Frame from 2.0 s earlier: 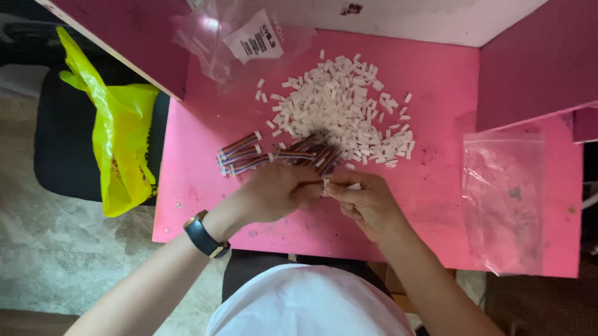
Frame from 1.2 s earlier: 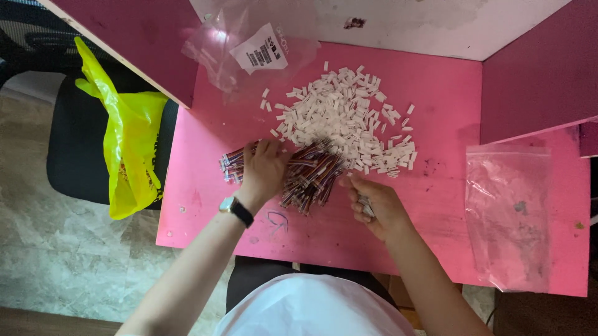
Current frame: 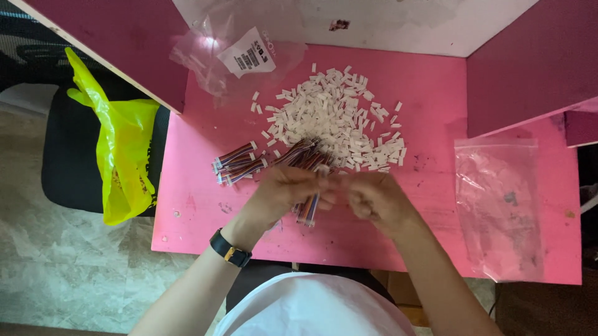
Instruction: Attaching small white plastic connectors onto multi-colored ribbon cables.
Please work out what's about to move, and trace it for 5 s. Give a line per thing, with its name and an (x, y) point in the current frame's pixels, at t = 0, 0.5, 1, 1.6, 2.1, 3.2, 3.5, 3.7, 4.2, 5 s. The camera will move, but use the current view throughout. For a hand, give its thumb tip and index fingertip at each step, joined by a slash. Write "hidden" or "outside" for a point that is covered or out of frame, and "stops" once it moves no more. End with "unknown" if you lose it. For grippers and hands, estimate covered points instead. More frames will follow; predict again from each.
multi-colored ribbon cable: (311, 198) (283, 184) (300, 199) (286, 208) (289, 208) (294, 201) (296, 193) (296, 193) (260, 168) hidden
handful of small white connectors: hidden (347, 197) (347, 205) (356, 210) (356, 210) (350, 199) (348, 196) (347, 195) hidden hidden
small white plastic connector: hidden hidden (324, 192) (325, 196) (325, 194) (321, 196) (319, 197) (318, 196) (280, 164) hidden
left hand: (324, 182)/(327, 188) (293, 166)/(301, 170) (315, 200)/(323, 203) (311, 202)/(313, 207) (311, 201)/(316, 205) (313, 203)/(317, 201) (313, 197)/(315, 206) (305, 198)/(310, 208) (268, 171)/(274, 167) (285, 159)/(283, 154)
right hand: (346, 183)/(342, 191) (340, 179)/(330, 174) (333, 182)/(322, 176) (336, 197)/(324, 188) (336, 198)/(325, 185) (328, 197)/(322, 184) (320, 200)/(321, 190) (322, 200)/(322, 187) (331, 186)/(330, 184) (311, 181)/(305, 197)

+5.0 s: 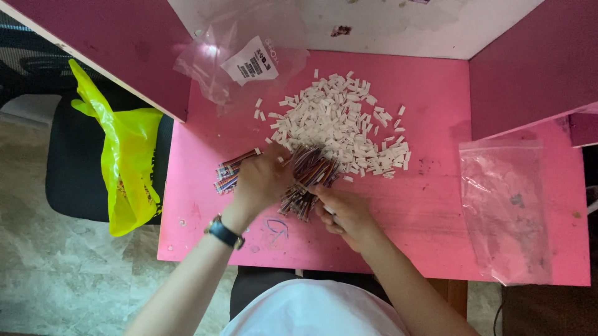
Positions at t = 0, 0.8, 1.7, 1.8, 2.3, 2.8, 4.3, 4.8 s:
multi-colored ribbon cable: hidden (322, 193) (318, 210) (320, 215) (310, 208) (308, 226) (299, 222) (308, 213)
handful of small white connectors: hidden hidden hidden (366, 214) (356, 211) (356, 223) hidden (362, 208)
small white plastic connector: hidden hidden hidden hidden (344, 198) (334, 208) stops
left hand: (291, 163)/(289, 158) (328, 180)/(333, 183) (329, 203)/(333, 209) (335, 205)/(340, 208) (324, 193)/(331, 193) (322, 216)/(331, 213) stops
right hand: (318, 185)/(312, 201) (322, 219)/(323, 231) (342, 184)/(342, 196) (342, 182)/(341, 195) (348, 195)/(336, 181) (340, 207)/(334, 201) (347, 216)/(338, 202) (339, 215)/(334, 206)

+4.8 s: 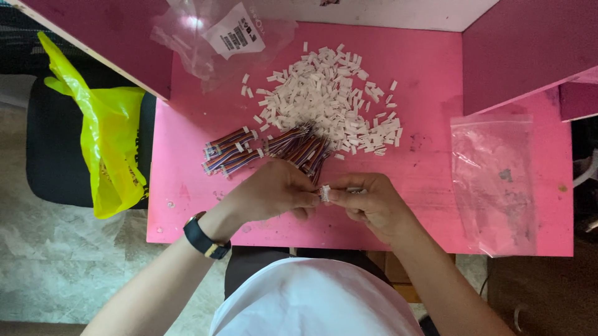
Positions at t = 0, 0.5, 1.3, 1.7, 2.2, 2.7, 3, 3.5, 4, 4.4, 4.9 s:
multi-colored ribbon cable: (299, 196) (301, 188) (301, 184) (297, 189) (300, 186) (301, 188) (300, 182) (232, 148) (222, 148) stops
multi-colored ribbon cable: hidden hidden hidden hidden hidden hidden hidden hidden hidden (319, 160) (317, 172)
handful of small white connectors: (355, 190) (356, 188) (346, 189) (346, 193) (346, 192) (348, 190) (344, 187) (353, 198) (330, 201) hidden hidden
small white plastic connector: (325, 193) (327, 186) (320, 185) (320, 193) (320, 190) (323, 190) (320, 182) (253, 141) hidden hidden hidden
left hand: (316, 203)/(320, 198) (316, 194)/(321, 200) (317, 195)/(306, 206) (307, 193)/(306, 197) (309, 191)/(306, 188) (313, 189)/(322, 187) (311, 187)/(308, 185) (241, 151)/(241, 143) (276, 147)/(279, 139) (314, 150)/(304, 168) (323, 149)/(331, 158)
right hand: (332, 197)/(327, 188) (330, 192)/(329, 180) (320, 195)/(318, 184) (320, 197)/(318, 187) (320, 197)/(320, 189) (322, 196)/(321, 183) (319, 188)/(320, 177) (348, 174)/(338, 172) (317, 180)/(310, 174) (314, 177)/(310, 190) (319, 197)/(327, 211)

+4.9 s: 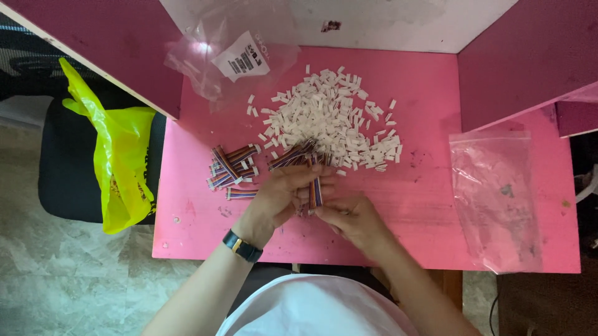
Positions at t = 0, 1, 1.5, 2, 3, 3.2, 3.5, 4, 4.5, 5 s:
multi-colored ribbon cable: (315, 187) (301, 218) (302, 222) (291, 219) (308, 204) (307, 201) (307, 200) (308, 202) (302, 195) (242, 161)
small white plastic connector: hidden (328, 203) (333, 207) (328, 208) (329, 204) (329, 204) (328, 202) (328, 203) (324, 193) (256, 161)
left hand: (320, 165)/(328, 173) (319, 213)/(325, 216) (325, 215)/(329, 221) (315, 214)/(319, 218) (319, 209)/(322, 218) (310, 203)/(318, 215) (315, 206)/(324, 211) (318, 208)/(318, 211) (319, 197)/(314, 192) (250, 164)/(247, 157)
right hand: (317, 210)/(325, 224) (343, 186)/(339, 194) (334, 208)/(328, 203) (339, 210)/(331, 197) (327, 206)/(328, 199) (329, 208)/(330, 197) (327, 206)/(327, 195) (323, 207)/(325, 194) (326, 198)/(325, 186) (325, 188)/(334, 193)

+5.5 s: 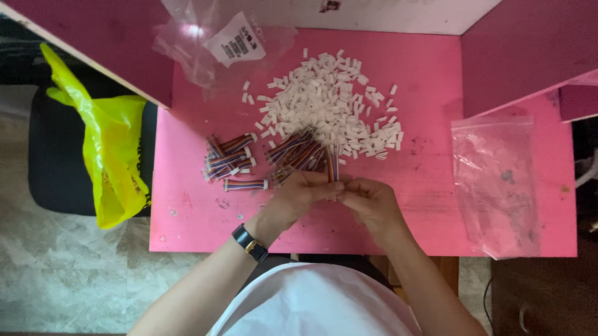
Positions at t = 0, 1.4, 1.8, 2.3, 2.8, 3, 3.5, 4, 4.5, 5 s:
multi-colored ribbon cable: (333, 168) (307, 192) (310, 220) (302, 205) (291, 213) (294, 212) (293, 213) (303, 201) stops
handful of small white connectors: hidden (354, 196) (350, 210) hidden hidden hidden hidden (355, 201) stops
left hand: (345, 186)/(344, 189) (317, 184)/(327, 186) (328, 212)/(334, 212) (318, 204)/(324, 206) (318, 211)/(317, 218) (319, 215)/(320, 216) (316, 211)/(318, 214) (322, 208)/(322, 211) (315, 198)/(320, 207) (309, 204)/(315, 213)
right hand: (340, 197)/(342, 196) (343, 184)/(339, 168) (340, 187)/(339, 188) (335, 199)/(329, 194) (340, 205)/(330, 195) (340, 206)/(333, 194) (334, 209)/(329, 195) (331, 206)/(330, 196) stops

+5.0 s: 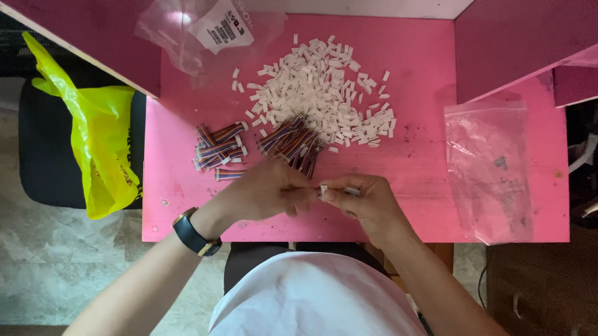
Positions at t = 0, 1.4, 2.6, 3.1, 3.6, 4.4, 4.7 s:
multi-colored ribbon cable: (299, 189) (299, 182) (238, 138) stops
multi-colored ribbon cable: hidden hidden (310, 176) (304, 199) (303, 196) (296, 209) (300, 211)
small white plastic connector: (323, 191) (322, 182) (259, 134) stops
left hand: (303, 195)/(309, 205) (305, 188)/(304, 189) (310, 198)/(312, 187) (314, 183)/(319, 190) (317, 181)/(325, 186) (311, 199)/(320, 195) (317, 205)/(327, 205)
right hand: (324, 199)/(324, 186) (322, 187)/(321, 175) (310, 202)/(315, 219) (338, 175)/(339, 196) (335, 162)/(322, 166) (325, 209)/(323, 188) (331, 200)/(321, 181)

